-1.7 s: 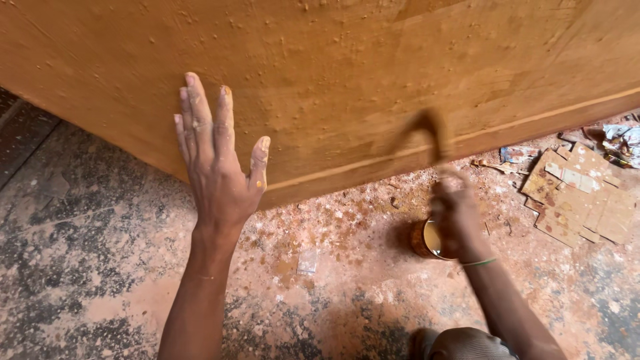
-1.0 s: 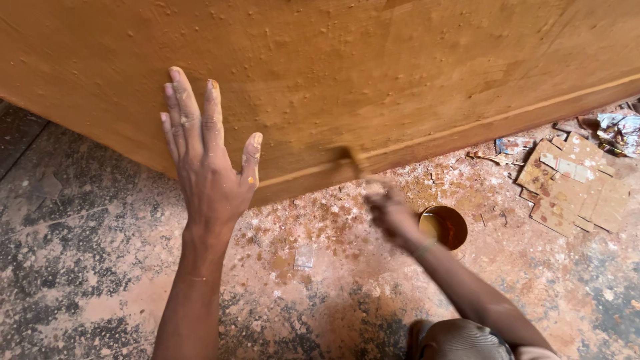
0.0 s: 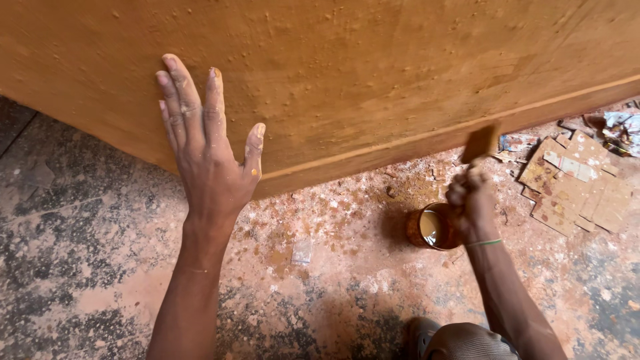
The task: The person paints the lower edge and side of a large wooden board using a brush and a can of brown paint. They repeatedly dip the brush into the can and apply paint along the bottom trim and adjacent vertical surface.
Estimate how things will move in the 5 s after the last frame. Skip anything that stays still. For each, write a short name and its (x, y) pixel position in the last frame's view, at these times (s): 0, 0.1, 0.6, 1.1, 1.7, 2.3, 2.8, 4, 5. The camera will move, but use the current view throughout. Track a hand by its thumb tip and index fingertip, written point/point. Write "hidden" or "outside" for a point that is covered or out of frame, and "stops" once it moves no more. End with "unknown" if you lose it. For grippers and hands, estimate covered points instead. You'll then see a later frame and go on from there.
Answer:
wide paintbrush with wooden handle: (477, 158) (476, 155) (375, 180) (483, 215) (459, 227) (514, 263) (389, 195) (440, 170) (478, 151)
open can of brown paint: (433, 226) (433, 226) (433, 226) (433, 226) (456, 225) (492, 251) (477, 256) stops
left hand: (262, 126)/(212, 74) (262, 124)/(212, 75) (259, 125)/(210, 75) (328, 160)/(310, 110) (439, 246)/(417, 228) (469, 257)/(460, 244) (331, 202)/(315, 170) (298, 193)/(267, 166) (299, 193)/(270, 167)
right hand: (463, 170)/(463, 169) (466, 166)/(460, 162) (383, 195)/(377, 191) (511, 243)/(502, 221) (466, 241)/(477, 245) (537, 285)/(527, 272) (410, 220)/(403, 203) (438, 182)/(435, 176) (467, 161)/(463, 158)

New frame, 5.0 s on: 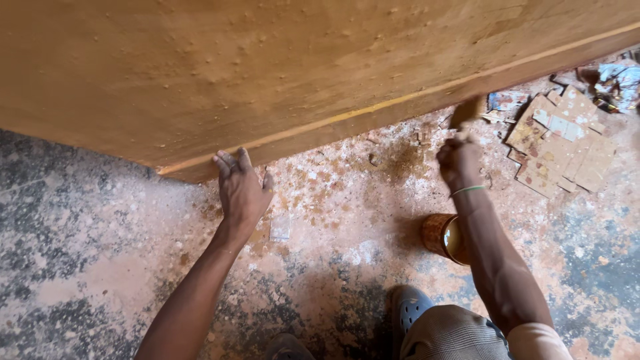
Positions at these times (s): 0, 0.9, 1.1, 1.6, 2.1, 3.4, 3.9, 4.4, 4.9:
wide paintbrush with wooden handle: (463, 122) (401, 135) (323, 175) (437, 131) (346, 154) (303, 186) (393, 158) (272, 193) (439, 123)
left hand: (268, 175)/(233, 147) (267, 174)/(235, 147) (266, 172)/(235, 145) (267, 172)/(240, 147) (257, 185)/(226, 154) (217, 196)/(196, 169) (219, 197)/(193, 169) stops
right hand: (451, 133)/(447, 129) (402, 149)/(395, 157) (350, 196)/(344, 181) (425, 163)/(431, 155) (354, 191)/(354, 170) (317, 214)/(309, 192) (387, 177)/(394, 167) (299, 213)/(290, 198) (425, 157)/(436, 143)

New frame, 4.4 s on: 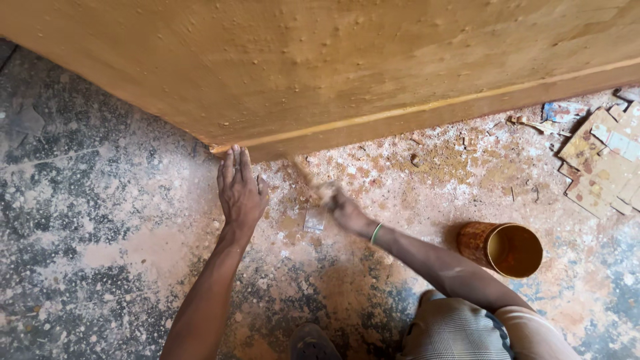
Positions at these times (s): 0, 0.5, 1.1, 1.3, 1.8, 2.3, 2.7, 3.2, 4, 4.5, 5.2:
wide paintbrush with wooden handle: (310, 181) (495, 124) (439, 140) (472, 137) (336, 170) (318, 163) (275, 184) (398, 157) (418, 163) (301, 195) (368, 161)
left hand: (260, 178)/(240, 149) (262, 179)/(238, 148) (257, 178)/(231, 148) (246, 177)/(215, 150) (235, 177)/(217, 150) (229, 175)/(217, 153) (216, 175)/(215, 155) (230, 171)/(215, 151) (234, 173)/(215, 155) (232, 175)/(213, 154) (237, 175)/(214, 152)
right hand: (335, 204)/(327, 188) (475, 157)/(488, 145) (435, 171)/(442, 160) (453, 169)/(464, 156) (354, 200)/(356, 182) (326, 199)/(324, 181) (300, 206)/(290, 192) (388, 189)/(397, 175) (414, 185)/(422, 172) (327, 211)/(320, 201) (381, 183)/(379, 177)

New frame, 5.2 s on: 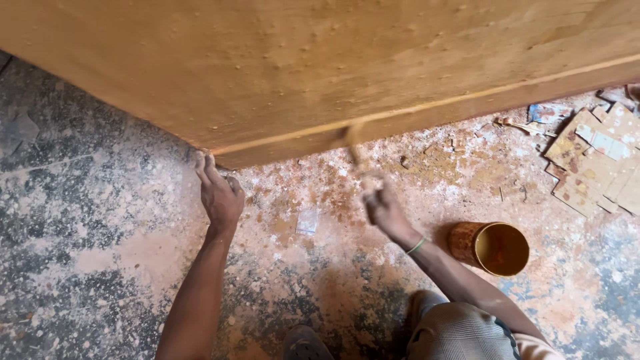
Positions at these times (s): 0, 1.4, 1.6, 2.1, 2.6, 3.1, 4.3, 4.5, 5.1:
wide paintbrush with wooden handle: (358, 163) (540, 118) (412, 126) (480, 125) (321, 177) (498, 122) (351, 157) (355, 149) (370, 124)
left hand: (230, 178)/(206, 155) (234, 177)/(204, 164) (234, 179)/(201, 161) (232, 180)/(205, 154) (237, 185)/(202, 156) (235, 184)/(206, 153) (286, 154)/(259, 114) stops
right hand: (371, 185)/(369, 179) (511, 151)/(527, 144) (424, 162)/(413, 175) (467, 166)/(482, 150) (344, 204)/(341, 190) (491, 153)/(486, 144) (366, 184)/(357, 181) (372, 184)/(368, 166) (373, 177)/(375, 153)

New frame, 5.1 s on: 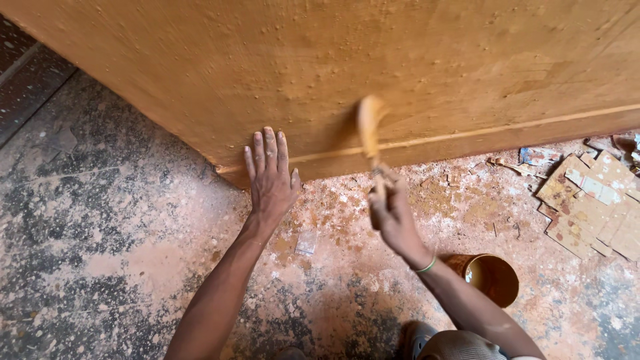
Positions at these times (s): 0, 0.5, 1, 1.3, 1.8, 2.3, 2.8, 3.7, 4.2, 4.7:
wide paintbrush with wooden handle: (372, 148) (369, 137) (367, 190) (404, 125) (403, 190) (445, 124) (472, 139) (519, 129) (383, 176) (373, 119)
right hand: (373, 196)/(376, 174) (384, 202)/(381, 165) (371, 218)/(366, 193) (411, 196)/(414, 160) (403, 210)/(401, 192) (445, 179)/(442, 156) (476, 178)/(475, 159) (516, 164)/(522, 148) (387, 211)/(388, 192) (390, 190)/(386, 158)

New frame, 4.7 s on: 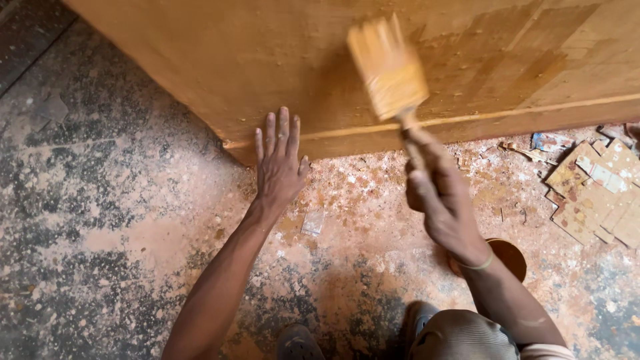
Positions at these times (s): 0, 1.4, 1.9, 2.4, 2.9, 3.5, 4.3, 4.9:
wide paintbrush with wooden handle: (400, 100) (339, 186) (343, 138) (337, 177) (432, 156) (367, 169) (402, 159) (390, 162)
right hand: (414, 179)/(411, 144) (345, 209)/(341, 194) (352, 190)/(349, 166) (355, 215)/(351, 188) (432, 193)/(440, 171) (385, 207)/(386, 182) (415, 194)/(416, 183) (420, 192)/(416, 174)

